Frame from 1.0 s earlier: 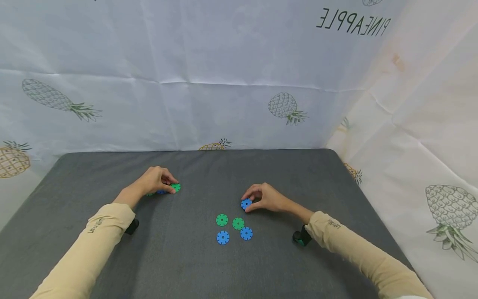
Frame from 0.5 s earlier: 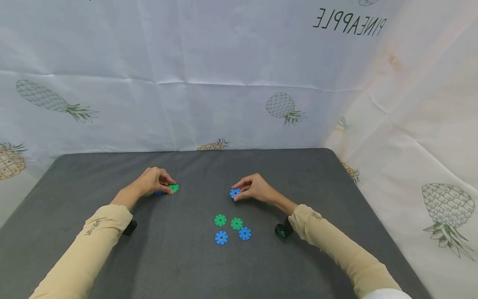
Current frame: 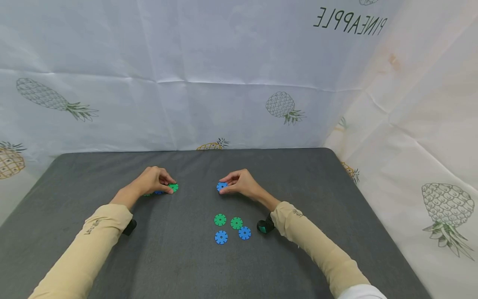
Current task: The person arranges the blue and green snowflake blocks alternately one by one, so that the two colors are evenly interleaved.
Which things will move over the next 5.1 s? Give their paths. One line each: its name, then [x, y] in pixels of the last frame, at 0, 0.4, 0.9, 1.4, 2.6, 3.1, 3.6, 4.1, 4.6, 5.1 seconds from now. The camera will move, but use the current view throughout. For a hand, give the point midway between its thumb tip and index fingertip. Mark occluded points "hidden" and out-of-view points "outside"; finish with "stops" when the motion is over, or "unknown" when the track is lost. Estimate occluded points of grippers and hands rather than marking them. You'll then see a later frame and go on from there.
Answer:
blue snowflake block: [222, 187] [208, 185] [196, 181] [189, 183] [188, 189] [186, 187] stops
right hand: [220, 189] [205, 187] [192, 183] [184, 185] [186, 189] [185, 187] stops

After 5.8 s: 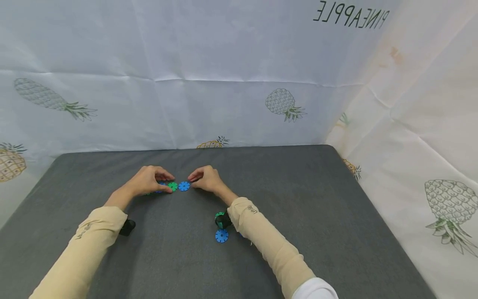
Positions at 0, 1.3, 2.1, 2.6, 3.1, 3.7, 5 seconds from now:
green snowflake block: [220, 214] [220, 214] [220, 214] [220, 214] [220, 214] [216, 217] [214, 196]
left hand: [170, 187] [181, 186] stops
right hand: [187, 184] [238, 219] [233, 210] [225, 214] [218, 217] [215, 220] [214, 199]

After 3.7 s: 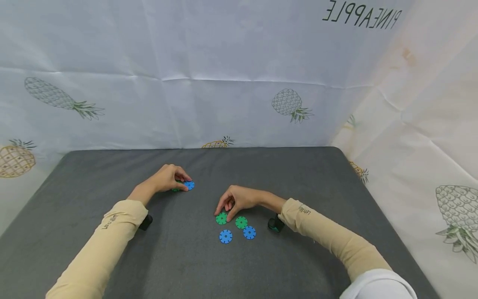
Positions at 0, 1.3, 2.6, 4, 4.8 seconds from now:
green snowflake block: [222, 218] [220, 197] [215, 179] [201, 183] [200, 185]
right hand: [220, 221] [219, 200] [214, 181] [195, 184] [197, 185]

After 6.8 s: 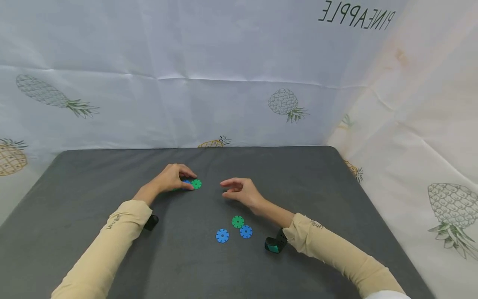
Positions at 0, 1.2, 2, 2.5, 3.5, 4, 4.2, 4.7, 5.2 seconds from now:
blue snowflake block: [246, 232] [246, 232] [246, 233] [247, 236] [251, 233] [247, 216] [244, 208] [233, 198] [220, 189]
right hand: [221, 192] [246, 230] [246, 236] [247, 240] [251, 239] [248, 221] [243, 213] [231, 201] [219, 192]

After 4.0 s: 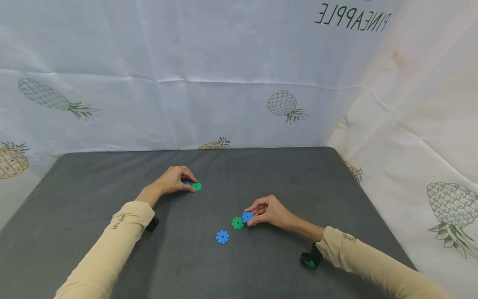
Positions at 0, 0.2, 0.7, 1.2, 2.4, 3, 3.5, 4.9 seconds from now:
blue snowflake block: [247, 217] [244, 209] [233, 199] [220, 191] [209, 185] stops
right hand: [247, 222] [243, 214] [231, 202] [218, 193] [205, 188] stops

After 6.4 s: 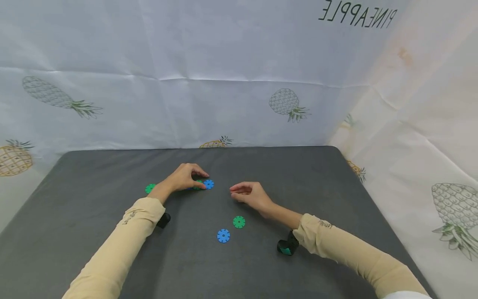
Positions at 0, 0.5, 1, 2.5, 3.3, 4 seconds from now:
green snowflake block: [239, 222] [239, 222] [239, 222] [240, 222] [242, 210] [237, 201]
right hand: [231, 195] [238, 217] [238, 223] [236, 226] [241, 213] [237, 204]

